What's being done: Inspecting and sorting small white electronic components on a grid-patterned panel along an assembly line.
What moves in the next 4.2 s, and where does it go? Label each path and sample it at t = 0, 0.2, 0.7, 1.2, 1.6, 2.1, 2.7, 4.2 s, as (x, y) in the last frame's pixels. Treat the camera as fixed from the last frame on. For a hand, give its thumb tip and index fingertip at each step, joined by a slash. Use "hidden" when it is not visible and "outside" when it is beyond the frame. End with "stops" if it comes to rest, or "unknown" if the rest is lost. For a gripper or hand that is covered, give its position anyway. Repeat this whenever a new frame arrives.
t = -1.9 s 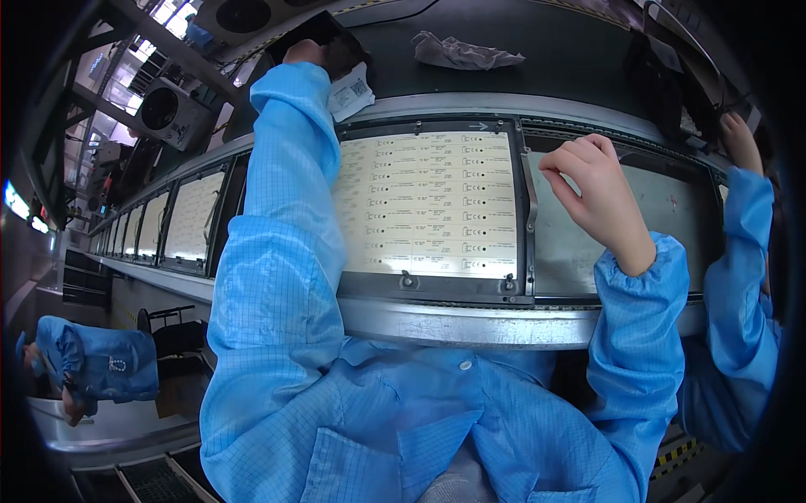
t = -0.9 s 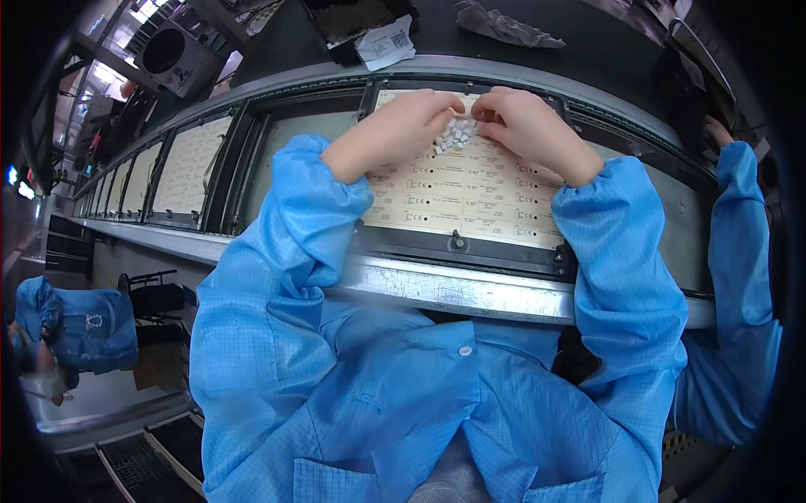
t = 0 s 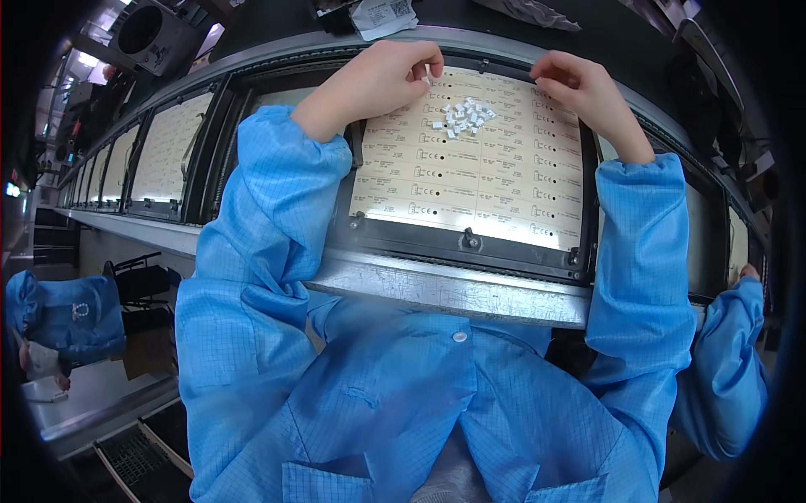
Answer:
small white component: (428, 74) (426, 84) (421, 68) (442, 70) (445, 69) hidden hidden hidden
left hand: (429, 81)/(433, 69) (424, 83)/(429, 77) (416, 70)/(419, 60) (435, 64)/(440, 63) (433, 65)/(442, 63) (453, 105)/(458, 95) (440, 79)/(441, 69) (454, 112)/(458, 106)
right hand: (540, 84)/(538, 79) (545, 86)/(540, 83) (543, 87)/(539, 85) (542, 86)/(540, 82) (546, 85)/(544, 83) (551, 89)/(548, 86) (547, 88)/(547, 84) (568, 107)/(563, 99)

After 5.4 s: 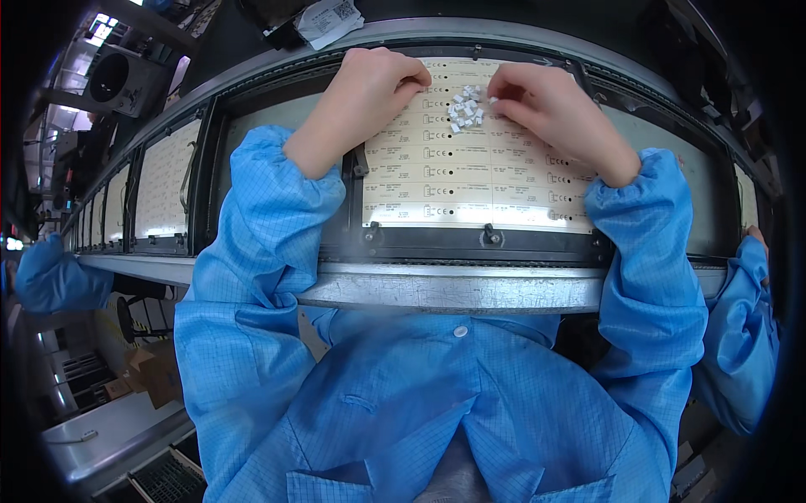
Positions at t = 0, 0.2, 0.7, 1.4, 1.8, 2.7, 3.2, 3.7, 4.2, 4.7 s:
small white component: (492, 101) (522, 76) (553, 88) (548, 95) (549, 96) hidden hidden hidden hidden hidden
small white component: hidden hidden hidden hidden hidden hidden (499, 98) (565, 77) (541, 87) (549, 111)
left hand: (418, 83)/(423, 83) (421, 88)/(426, 86) (452, 116)/(458, 105) (443, 84)/(461, 70) (428, 112)/(427, 104) (436, 112)/(438, 107) (422, 111)/(429, 102) (437, 103)/(442, 96) (432, 111)/(438, 105) (459, 135)/(465, 124)
right hand: (494, 110)/(492, 97) (522, 81)/(525, 74) (555, 94)/(550, 83) (552, 96)/(546, 87) (555, 95)/(549, 88) (543, 90)/(534, 76) (504, 100)/(503, 88) (565, 81)/(568, 74) (549, 91)/(544, 80) (558, 110)/(550, 100)

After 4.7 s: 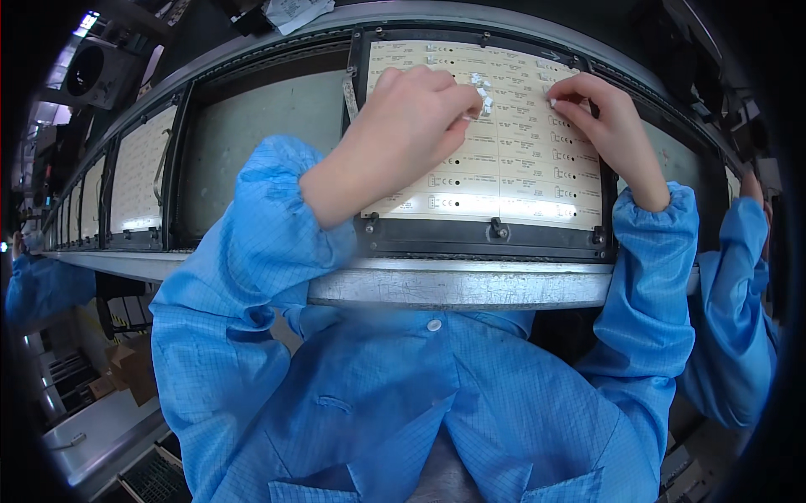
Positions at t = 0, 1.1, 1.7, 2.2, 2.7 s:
left hand: (462, 120)/(469, 110) (427, 98)/(435, 97) (427, 103)/(434, 99) (469, 109)/(473, 99) (397, 62)/(396, 15)
right hand: (563, 101)/(555, 91) (501, 106)/(500, 96) (522, 101)/(518, 86) (590, 118)/(581, 106) (614, 119)/(614, 112)

